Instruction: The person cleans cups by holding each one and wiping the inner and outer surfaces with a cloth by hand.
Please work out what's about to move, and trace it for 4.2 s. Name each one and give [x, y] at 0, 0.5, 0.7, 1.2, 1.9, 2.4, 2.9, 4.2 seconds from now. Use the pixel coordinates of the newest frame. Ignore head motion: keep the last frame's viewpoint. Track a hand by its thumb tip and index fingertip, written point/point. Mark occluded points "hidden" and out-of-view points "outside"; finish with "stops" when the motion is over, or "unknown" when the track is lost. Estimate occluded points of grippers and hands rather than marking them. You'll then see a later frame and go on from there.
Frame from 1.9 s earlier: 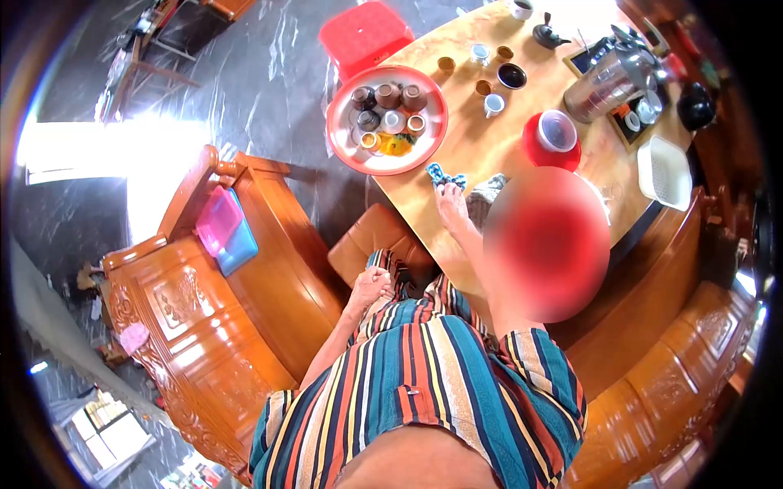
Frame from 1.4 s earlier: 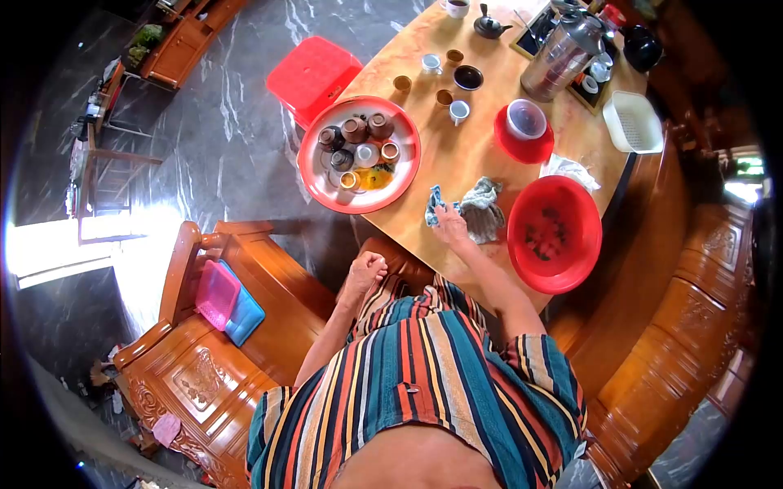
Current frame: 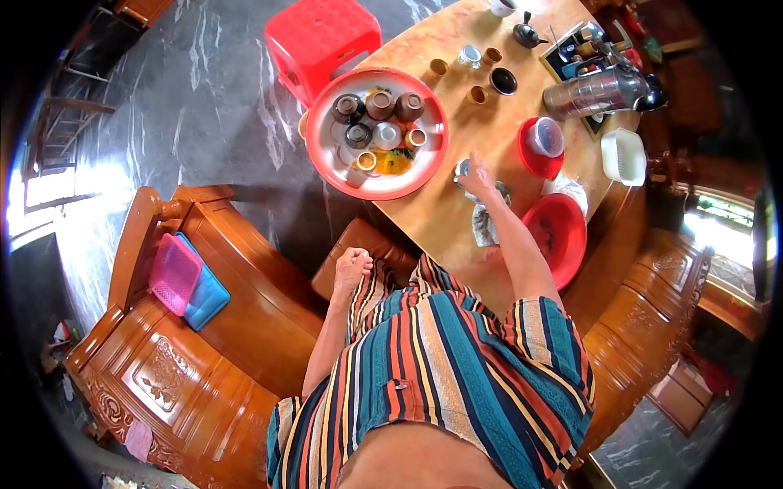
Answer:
small white cup with handle: [465, 169] [462, 169] [464, 169] [466, 170] [437, 189] [423, 186] [431, 203] [459, 213]
blue and white patterned cloth: [497, 193] [497, 193] [497, 193] [497, 193] [477, 206] [442, 171] [446, 195] [485, 230]
left hand: [368, 253]/[367, 252] [343, 239]/[345, 237] [345, 229]/[347, 227] [383, 211]/[383, 209] [412, 188]/[428, 187] [409, 180]/[427, 176] [425, 192]/[435, 195] [464, 222]/[444, 207]
right hand: [457, 181]/[470, 154] [451, 181]/[464, 155] [453, 182]/[464, 155] [460, 180]/[468, 158] [458, 208]/[455, 177] [463, 189]/[452, 176] [445, 196]/[437, 184] [454, 231]/[441, 232]

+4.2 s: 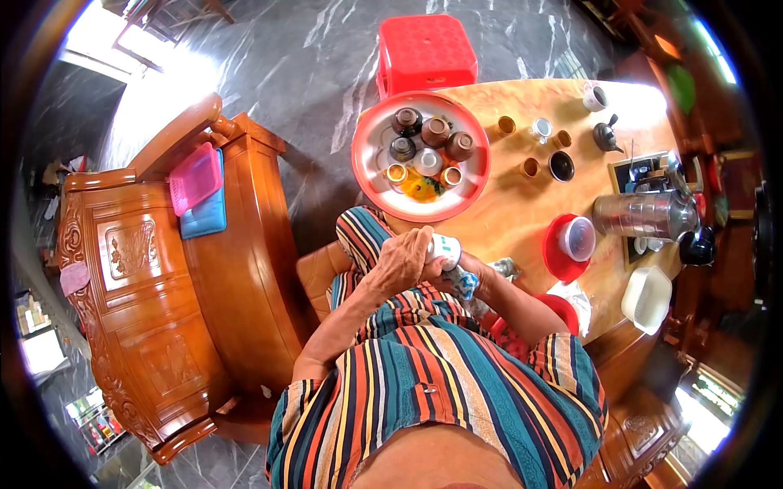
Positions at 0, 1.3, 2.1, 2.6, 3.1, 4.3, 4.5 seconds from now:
small white cup with handle: [444, 251] [429, 261] [337, 219] [262, 184] [244, 166] [291, 81] [299, 91]
blue and white patterned cloth: [460, 280] [436, 242] [358, 202] [286, 173] [269, 151] [332, 101] [326, 91]
left hand: [441, 258]/[429, 231] [426, 255]/[415, 239] [334, 210]/[333, 210] [256, 179]/[254, 183] [233, 161]/[246, 170] [283, 75]/[291, 77] [283, 83]/[293, 107]
right hand: [431, 265]/[419, 260] [423, 257]/[428, 247] [351, 215]/[349, 201] [267, 186]/[270, 181] [259, 159]/[255, 150] [315, 96]/[320, 95] [315, 94]/[319, 78]

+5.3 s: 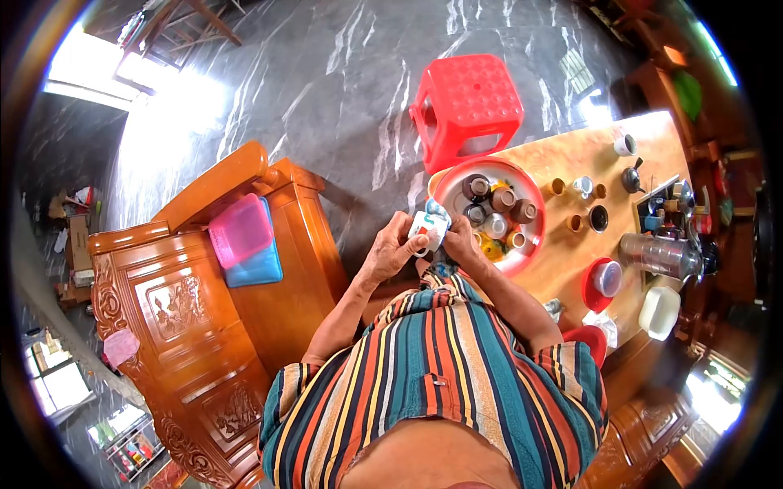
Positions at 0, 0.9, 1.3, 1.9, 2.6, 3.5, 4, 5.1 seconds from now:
small white cup with handle: [426, 231] [414, 258] [405, 240] [391, 235] [401, 195] [383, 214] [372, 261] [379, 234]
blue and white patterned cloth: [439, 220] [424, 237] [417, 220] [412, 218] [408, 182] [394, 200] [372, 241] [392, 211]
left hand: [425, 235]/[416, 231] [412, 248]/[421, 256] [403, 239]/[402, 233] [377, 225]/[383, 220] [399, 179]/[393, 190] [378, 208]/[372, 203] [363, 245]/[365, 252] [371, 223]/[366, 224]
right hand: [428, 228]/[422, 224] [431, 262]/[426, 237] [414, 234]/[413, 223] [412, 235]/[413, 227] [416, 196]/[408, 176] [392, 214]/[392, 199] [387, 261]/[379, 245] [388, 228]/[390, 220]

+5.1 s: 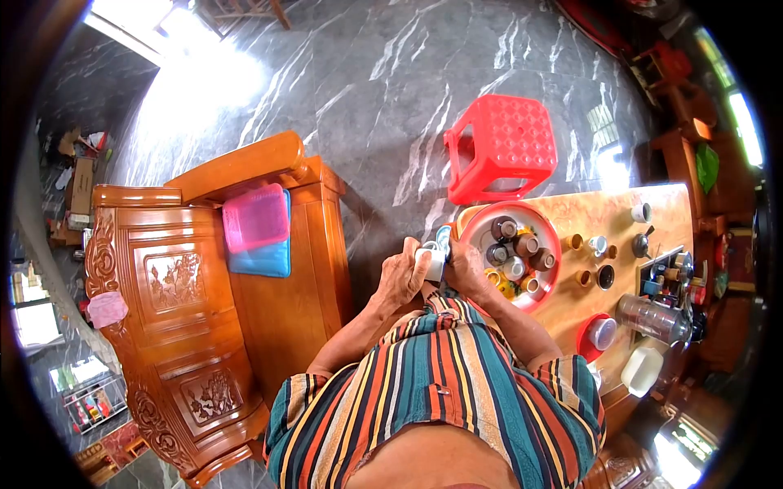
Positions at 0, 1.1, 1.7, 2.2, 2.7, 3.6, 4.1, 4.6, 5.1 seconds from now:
small white cup with handle: [431, 263] [428, 262] [433, 270] [442, 276] [447, 254] [459, 259] [441, 251] [445, 238] [453, 239]
blue and white patterned cloth: [443, 242] [443, 252] [435, 253] [463, 309] [467, 239] [478, 247] [466, 245] [463, 243] [472, 250]
left hand: [427, 252]/[418, 250] [422, 254]/[417, 249] [423, 257]/[424, 262] [442, 283]/[429, 261] [446, 247]/[437, 246] [459, 268]/[452, 240] [445, 244]/[438, 241] [432, 224]/[440, 229] [457, 253]/[457, 230]
right hand: [436, 258]/[438, 250] [433, 264]/[433, 262] [446, 266]/[450, 252] [436, 276]/[426, 275] [464, 252]/[463, 232] [460, 261]/[460, 249] [457, 258]/[457, 243] [452, 257]/[452, 232] [467, 227]/[458, 229]

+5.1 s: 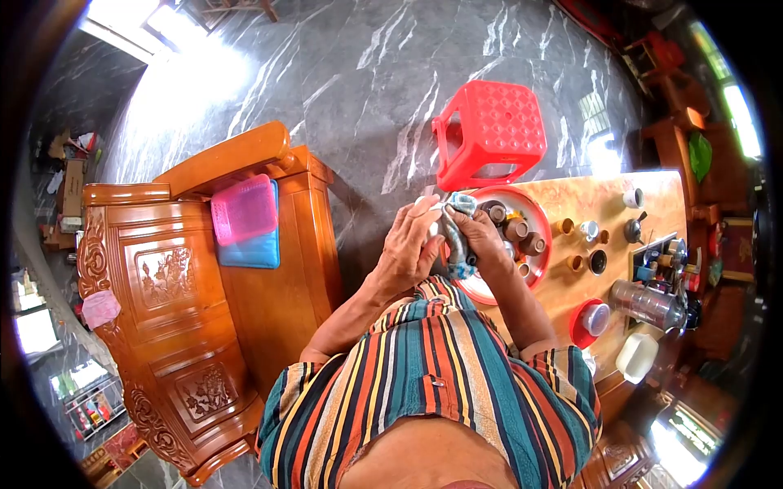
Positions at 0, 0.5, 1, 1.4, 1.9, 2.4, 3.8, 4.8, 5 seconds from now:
small white cup with handle: [434, 220] [434, 217] [435, 227] [426, 226] [435, 248] [430, 245] [426, 238] [444, 242] [438, 244]
blue and white patterned cloth: [456, 232] [463, 229] [465, 239] [463, 243] [464, 235] [460, 241] [443, 246] [468, 242] [465, 243]
left hand: [439, 235]/[438, 211] [440, 234]/[427, 203] [449, 252]/[429, 209] [427, 234]/[422, 204] [418, 227]/[442, 229] [417, 223]/[438, 226] [432, 232]/[423, 218] [429, 222]/[445, 227] [422, 220]/[441, 226]
right hand: [450, 208]/[441, 211] [445, 239]/[443, 220] [459, 223]/[448, 221] [455, 237]/[452, 225] [454, 258]/[444, 227] [448, 261]/[442, 226] [449, 204]/[434, 226] [455, 246]/[454, 224] [455, 243]/[456, 220]

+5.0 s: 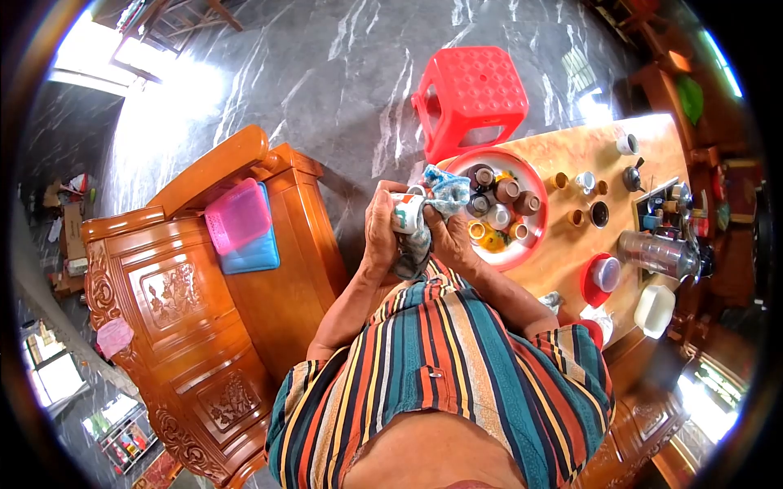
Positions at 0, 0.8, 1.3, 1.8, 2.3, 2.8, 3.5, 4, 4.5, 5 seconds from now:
small white cup with handle: [407, 211] [419, 214] [406, 217] [429, 193] [438, 173] [414, 189] [387, 185] [404, 211] [435, 258] [453, 274]
blue and white patterned cloth: [437, 207] [435, 212] [431, 221] [434, 223] [455, 174] [451, 175] [406, 191] [413, 217] [457, 275] [472, 291]
left hand: [384, 190]/[409, 194] [401, 197]/[413, 199] [388, 208]/[396, 209] [429, 207]/[421, 183] [427, 158]/[437, 166] [384, 163]/[410, 172] [369, 166]/[390, 174] [386, 196]/[411, 201] [427, 260]/[440, 247] [445, 263]/[460, 268]
right hand: [425, 208]/[424, 185] [438, 191]/[424, 191] [403, 243]/[403, 228] [434, 183]/[414, 195] [452, 173]/[445, 173] [438, 175]/[441, 173] [404, 189]/[406, 178] [414, 209]/[418, 201] [456, 262]/[457, 255] [472, 283]/[473, 276]

